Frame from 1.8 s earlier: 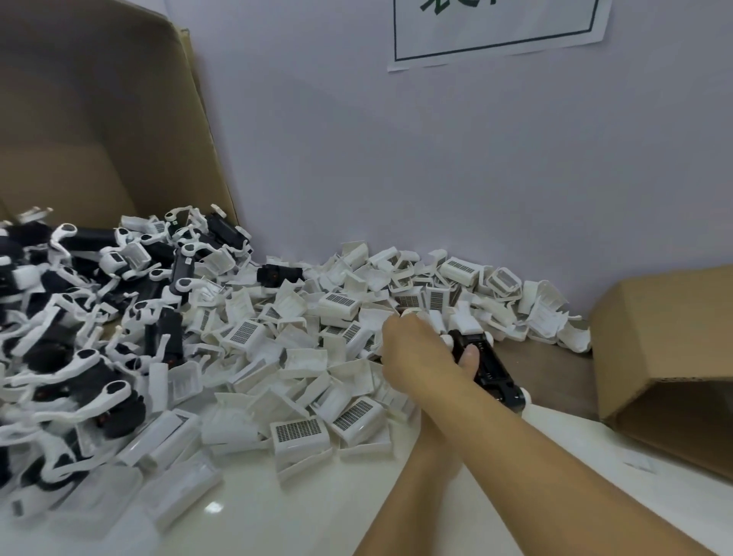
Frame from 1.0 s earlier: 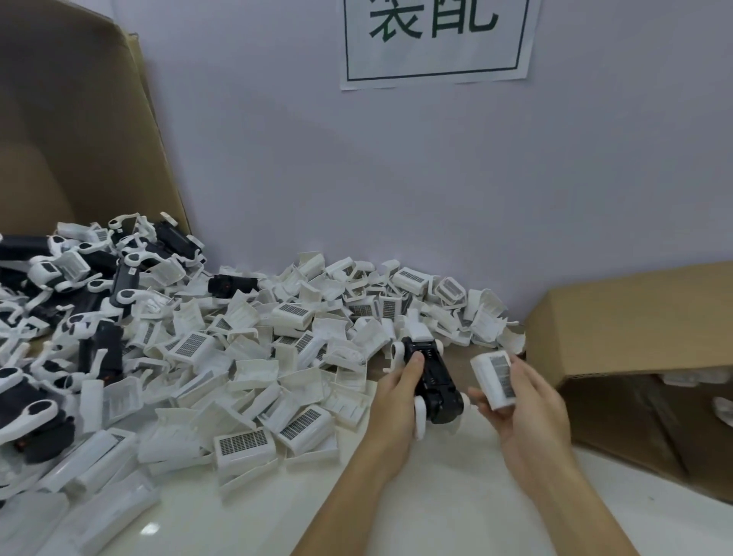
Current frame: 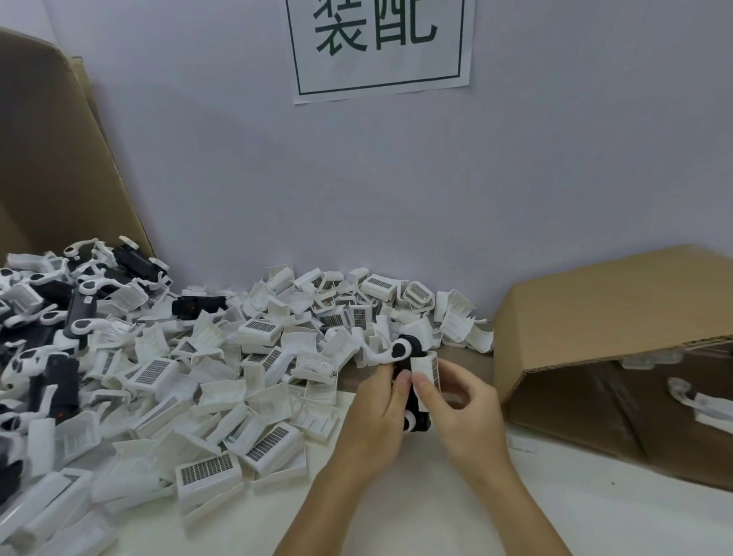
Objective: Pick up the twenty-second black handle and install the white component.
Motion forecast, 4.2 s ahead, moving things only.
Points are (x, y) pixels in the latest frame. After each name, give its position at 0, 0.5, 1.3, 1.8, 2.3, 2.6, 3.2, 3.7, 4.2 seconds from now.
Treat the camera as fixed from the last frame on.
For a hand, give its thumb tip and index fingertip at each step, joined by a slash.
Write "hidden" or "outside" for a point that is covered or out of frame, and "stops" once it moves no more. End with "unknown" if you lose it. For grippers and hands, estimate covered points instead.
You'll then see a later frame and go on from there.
black toy body with white legs: (408, 384) (408, 385) (398, 379) (406, 384) (400, 381) (401, 381) (398, 367) (406, 389) (407, 392)
white cover with grid panel: (425, 379) (424, 381) (421, 375) (419, 380) (412, 372) (411, 374) (384, 373) (390, 384) (394, 384)
left hand: (404, 367)/(420, 370) (400, 369)/(421, 366) (386, 363)/(406, 369) (396, 369)/(421, 369) (385, 360)/(415, 360) (382, 351)/(417, 366) (406, 355)/(391, 352) (415, 375)/(412, 363) (405, 361)/(418, 375)
right hand: (417, 373)/(419, 357) (412, 374)/(409, 363) (410, 369)/(407, 362) (406, 376)/(403, 375) (404, 365)/(397, 364) (400, 370)/(394, 371) (408, 383)/(408, 350) (401, 385)/(393, 376) (406, 383)/(397, 393)

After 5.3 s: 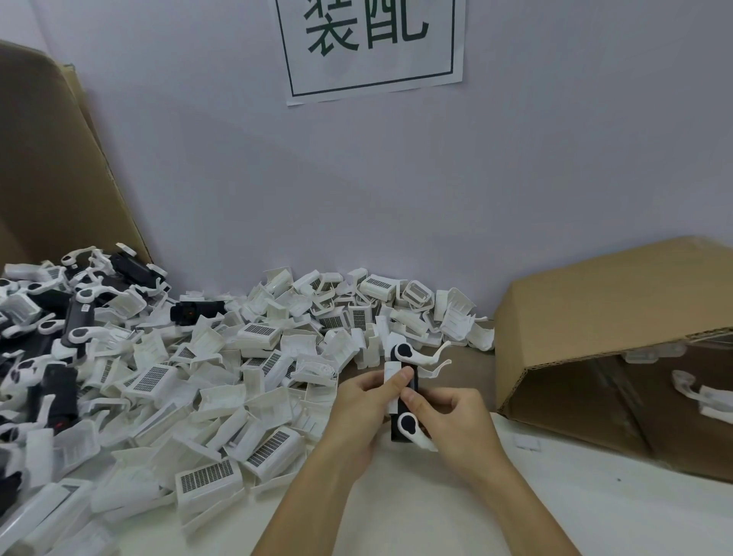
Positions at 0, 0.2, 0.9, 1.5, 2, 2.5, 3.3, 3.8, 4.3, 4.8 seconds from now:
black toy body with white legs: (405, 393) (410, 391) (430, 388) (422, 390) (421, 382) (424, 376) (420, 379) (391, 363) (374, 365) (364, 362)
white cover with grid panel: (393, 385) (398, 381) (431, 387) (422, 385) (420, 373) (423, 365) (418, 373) (390, 354) (372, 359) hidden
left hand: (412, 371)/(417, 377) (418, 361)/(425, 373) (427, 357)/(432, 365) (403, 349)/(420, 378) (410, 361)/(428, 369) (422, 374)/(430, 358) (410, 367)/(425, 364) (386, 355)/(390, 350) (363, 359)/(375, 357) (357, 331)/(359, 354)
right hand: (401, 386)/(398, 408) (410, 384)/(404, 411) (435, 354)/(406, 363) (417, 352)/(403, 362) (427, 360)/(404, 365) (434, 361)/(408, 354) (425, 362)/(408, 362) (426, 365)/(429, 356) (449, 376)/(439, 363) (452, 380)/(437, 367)

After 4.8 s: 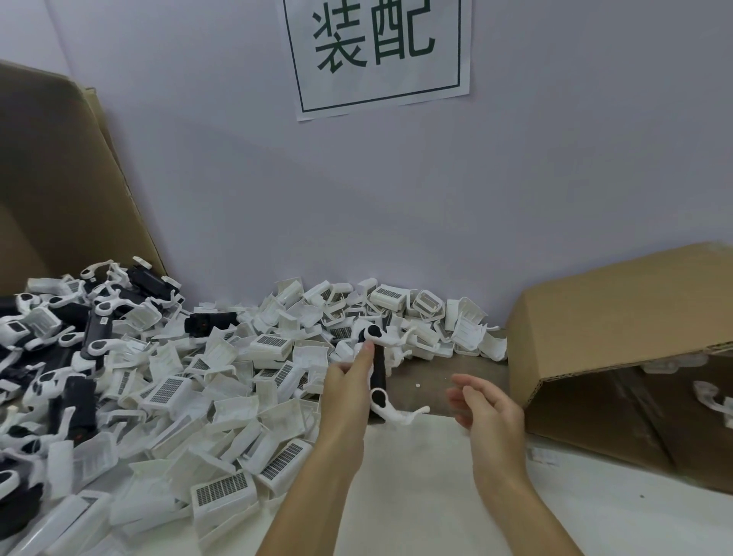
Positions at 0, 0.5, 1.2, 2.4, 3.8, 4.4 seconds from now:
black toy body with white legs: (376, 374) (376, 370) (396, 365) (401, 381) (392, 380) (399, 373)
white cover with grid panel: hidden hidden (381, 353) hidden hidden (399, 368)
left hand: (368, 342)/(370, 365) (368, 341)/(408, 344) (393, 338)/(392, 352) (399, 352)/(405, 368) (392, 355)/(432, 370) (392, 352)/(389, 358)
right hand: (465, 392)/(449, 379) (466, 393)/(449, 377) (465, 397)/(450, 378) (465, 396)/(450, 378) (465, 397)/(448, 381) (406, 385)/(402, 357)

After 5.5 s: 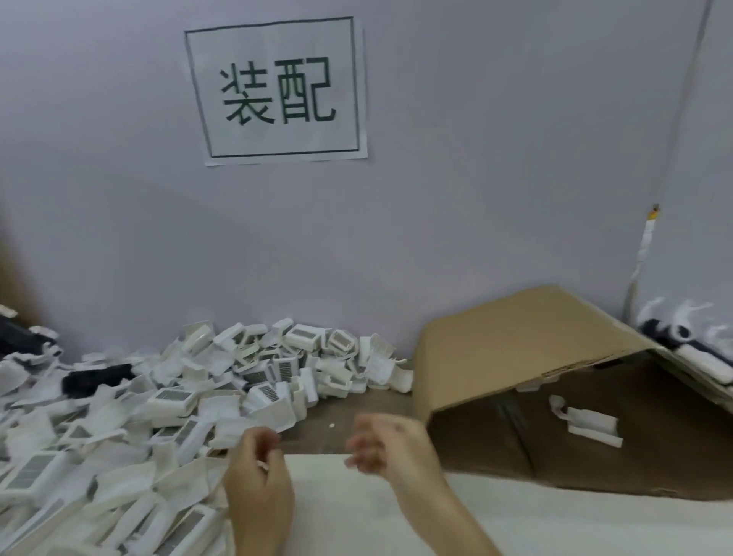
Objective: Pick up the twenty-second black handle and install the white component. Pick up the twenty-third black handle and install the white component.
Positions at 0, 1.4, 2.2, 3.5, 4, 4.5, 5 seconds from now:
black toy body with white legs: (97, 379) (97, 369) (337, 438) (300, 445) (311, 450) (303, 441) (352, 456)
left hand: (271, 453)/(282, 438) (94, 369)/(82, 371) (347, 489)/(360, 438) (311, 430)/(299, 418) (326, 433)/(308, 418) (317, 448)/(298, 415) (346, 469)/(342, 442)
right hand: (374, 420)/(356, 421) (313, 449)/(306, 422) (360, 430)/(333, 455) (291, 492)/(342, 416) (298, 488)/(329, 451) (326, 474)/(345, 412) (335, 455)/(361, 414)

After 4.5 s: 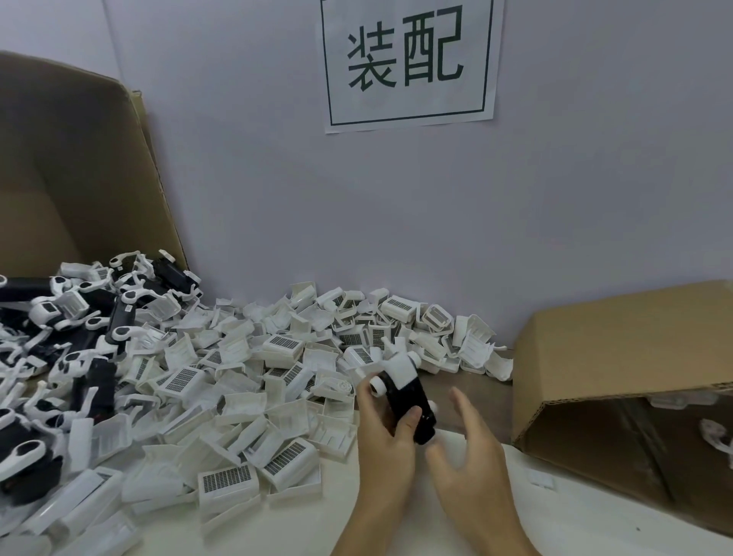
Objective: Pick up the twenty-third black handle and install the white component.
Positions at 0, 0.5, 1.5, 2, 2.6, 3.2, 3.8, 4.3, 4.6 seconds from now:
black toy body with white legs: (408, 400) (461, 424) (393, 399) (395, 403) (404, 403) (408, 406) stops
left hand: (413, 413)/(398, 377) (442, 440)/(444, 412) (377, 392)/(396, 394) (409, 389)/(420, 399) (403, 388)/(420, 389) (405, 388)/(421, 394) (413, 390)/(425, 389) stops
right hand: (422, 440)/(445, 385) (436, 423)/(464, 389) (454, 410)/(458, 384) (462, 414)/(453, 393) (414, 427)/(410, 404) (419, 447)/(407, 413) (418, 437)/(412, 410) (419, 443)/(409, 410) (419, 437)/(408, 415)

